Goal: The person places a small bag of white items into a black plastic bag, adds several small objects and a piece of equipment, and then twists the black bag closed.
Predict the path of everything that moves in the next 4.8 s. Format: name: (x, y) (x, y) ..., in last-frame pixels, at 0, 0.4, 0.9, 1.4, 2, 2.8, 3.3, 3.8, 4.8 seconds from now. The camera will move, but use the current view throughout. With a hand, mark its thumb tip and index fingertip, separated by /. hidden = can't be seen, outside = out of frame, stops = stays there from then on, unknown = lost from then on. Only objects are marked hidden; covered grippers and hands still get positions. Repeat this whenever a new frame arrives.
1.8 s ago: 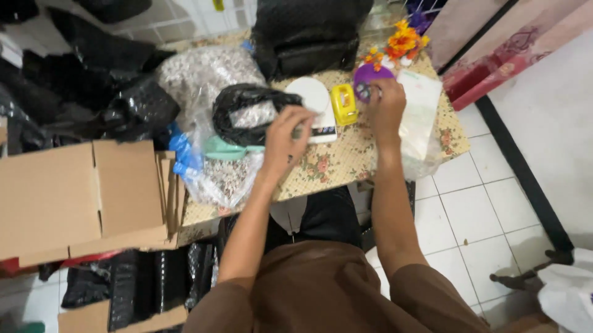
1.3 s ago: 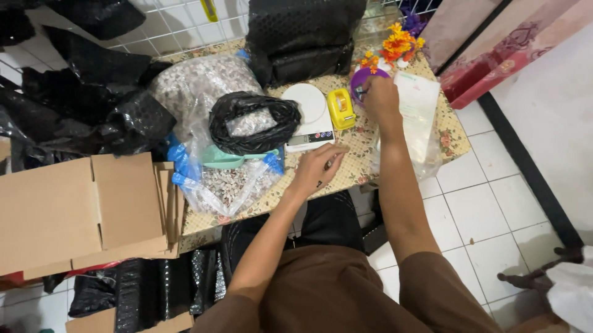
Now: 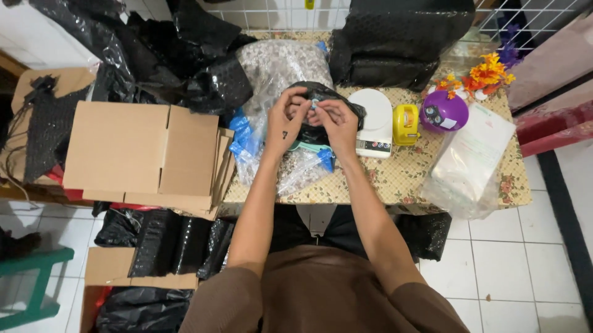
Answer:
black plastic bag: (322, 109) (322, 109) (322, 109) (318, 113) (326, 115) (345, 105) (326, 100) (326, 86) (364, 94)
small round sticker: (314, 104) (314, 108) (314, 107) (318, 112) (316, 114) (319, 114) (322, 114) hidden hidden
small clear bag of white items: (312, 116) (312, 116) (312, 116) (312, 116) (319, 118) (325, 117) (329, 116) hidden hidden
left hand: (309, 102)/(307, 91) (308, 104)/(309, 104) (314, 108)/(316, 100) (309, 110)/(317, 107) (291, 108)/(291, 97) (288, 84)/(292, 70) (280, 122)/(267, 82) (293, 98)/(298, 93) (363, 114)/(347, 125)
right hand: (317, 108)/(318, 103) (316, 109)/(317, 100) (318, 110)/(319, 97) (342, 105)/(349, 92) (367, 86)/(365, 81) (409, 81)/(424, 61) (354, 145)/(372, 106) (353, 99)/(356, 88) (383, 100)/(391, 90)

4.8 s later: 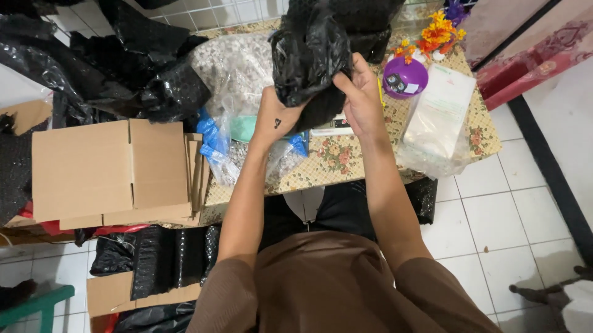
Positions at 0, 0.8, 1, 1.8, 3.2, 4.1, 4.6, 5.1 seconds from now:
black plastic bag: (311, 69) (290, 91) (285, 90) (292, 67) (272, 71) (283, 98) (288, 75) (310, 81)
left hand: (315, 91)/(303, 104) (261, 52)/(250, 47) (200, 49)/(194, 29) (296, 96)/(286, 92) (285, 102)/(282, 91) (296, 126)/(291, 116) (278, 111)/(271, 104) (289, 107)/(283, 90)
right hand: (331, 72)/(336, 61) (295, 123)/(294, 117) (301, 127)/(304, 112) (325, 88)/(328, 74) (311, 92)/(319, 73) (290, 87)/(287, 80) (311, 87)/(312, 97) (315, 110)/(302, 89)

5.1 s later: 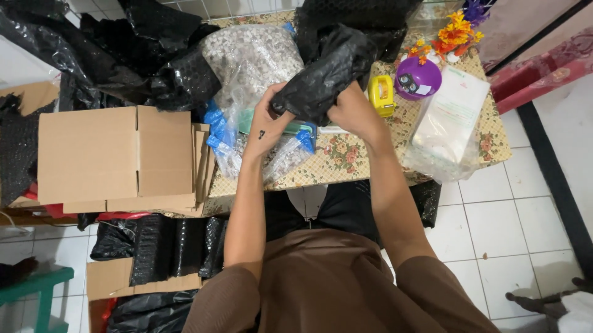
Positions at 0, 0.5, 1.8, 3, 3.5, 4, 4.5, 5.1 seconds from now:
black plastic bag: (324, 76) (333, 80) (318, 43) (327, 73) (306, 80) (312, 82) (320, 98) (379, 53)
left hand: (301, 101)/(296, 84) (304, 102)/(302, 81) (307, 91)/(292, 76) (301, 104)/(296, 121) (284, 58)/(272, 54) (249, 19)/outside (333, 23)/(341, 25) (310, 61)/(306, 45)
right hand: (326, 106)/(315, 84) (335, 108)/(328, 85) (403, 76)/(407, 61) (395, 60)/(396, 39) (305, 115)/(311, 99) (323, 115)/(325, 103) (319, 120)/(319, 103) (364, 90)/(370, 73)

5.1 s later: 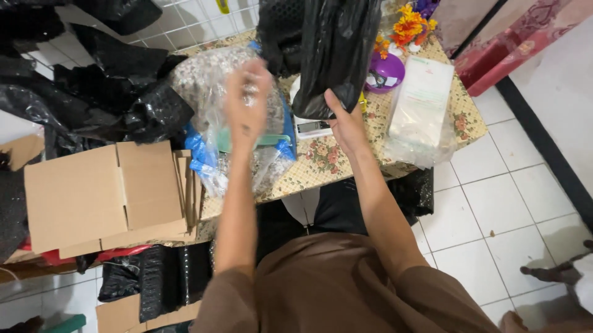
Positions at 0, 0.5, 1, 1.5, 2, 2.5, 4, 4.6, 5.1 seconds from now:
black plastic bag: (335, 57) (291, 59) (278, 67) (267, 74) (275, 61) (266, 84) (297, 67) (273, 83) (284, 118)
left hand: (266, 77)/(261, 63) (274, 96)/(273, 85) (263, 105)/(268, 102) (255, 107)/(264, 99) (272, 102)/(265, 87) (271, 86)/(273, 91) (270, 87)/(260, 72) (261, 73)/(279, 108) (221, 48)/(226, 32)
right hand: (327, 94)/(332, 78) (306, 91)/(310, 75) (326, 79)/(336, 66) (296, 103)/(293, 90) (290, 100)/(289, 85) (282, 115)/(297, 82) (297, 105)/(304, 117) (272, 128)/(285, 142) (296, 152)/(291, 152)

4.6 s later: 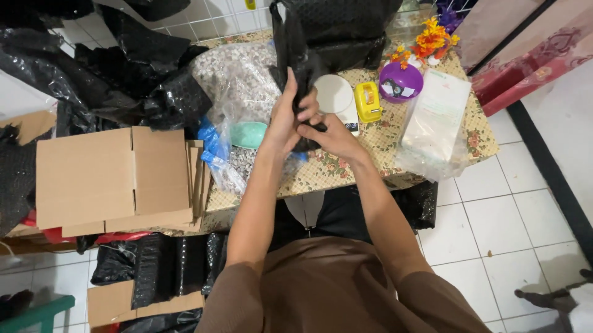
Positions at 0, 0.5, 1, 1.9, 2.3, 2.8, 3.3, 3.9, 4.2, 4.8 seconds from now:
black plastic bag: (298, 79) (304, 114) (319, 102) (313, 111) (314, 103) (324, 104) (330, 102) (325, 103) (322, 105) (314, 107)
left hand: (288, 67)/(302, 104) (251, 38)/(258, 22) (317, 110)/(341, 83) (313, 110)/(315, 105) (309, 106)/(309, 112) (306, 90)/(310, 105) (315, 91)/(318, 92) (310, 91)/(315, 95) (299, 95)/(310, 108) (297, 97)/(308, 94)
right hand: (291, 123)/(303, 139) (313, 150)/(306, 149) (320, 121)/(335, 68) (317, 112)/(314, 93) (323, 96)/(313, 90) (344, 91)/(319, 91) (351, 92)/(332, 88) (336, 98)/(324, 89) (317, 104)/(327, 96) (322, 101)/(318, 85)

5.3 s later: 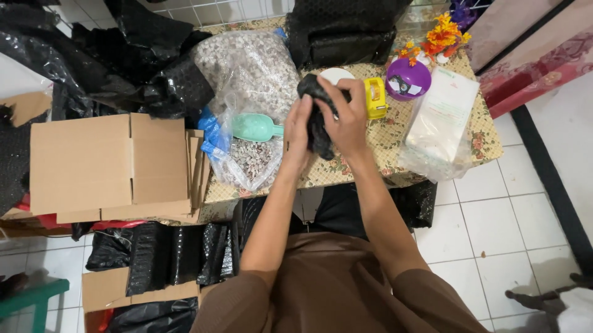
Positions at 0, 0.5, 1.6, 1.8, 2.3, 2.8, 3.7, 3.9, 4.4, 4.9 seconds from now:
black plastic bag: (318, 109) (309, 100) (307, 93) (308, 92) (304, 95) (289, 95) (309, 92) (307, 95) (310, 96) (325, 89)
left hand: (315, 92)/(325, 89) (297, 94)/(295, 85) (301, 94)/(282, 79) (305, 94)/(282, 73) (312, 107)/(286, 82) (292, 93)/(295, 91) (310, 102)/(299, 79) (317, 104)/(300, 88) (314, 106)/(304, 83) (321, 90)/(320, 87)
right hand: (317, 96)/(321, 77) (320, 111)/(320, 88) (315, 107)/(334, 68) (317, 107)/(324, 79) (319, 98)/(325, 80) (303, 105)/(305, 97) (317, 96)/(319, 80) (318, 97)/(323, 83) (320, 91)/(312, 85) (325, 91)/(332, 75)

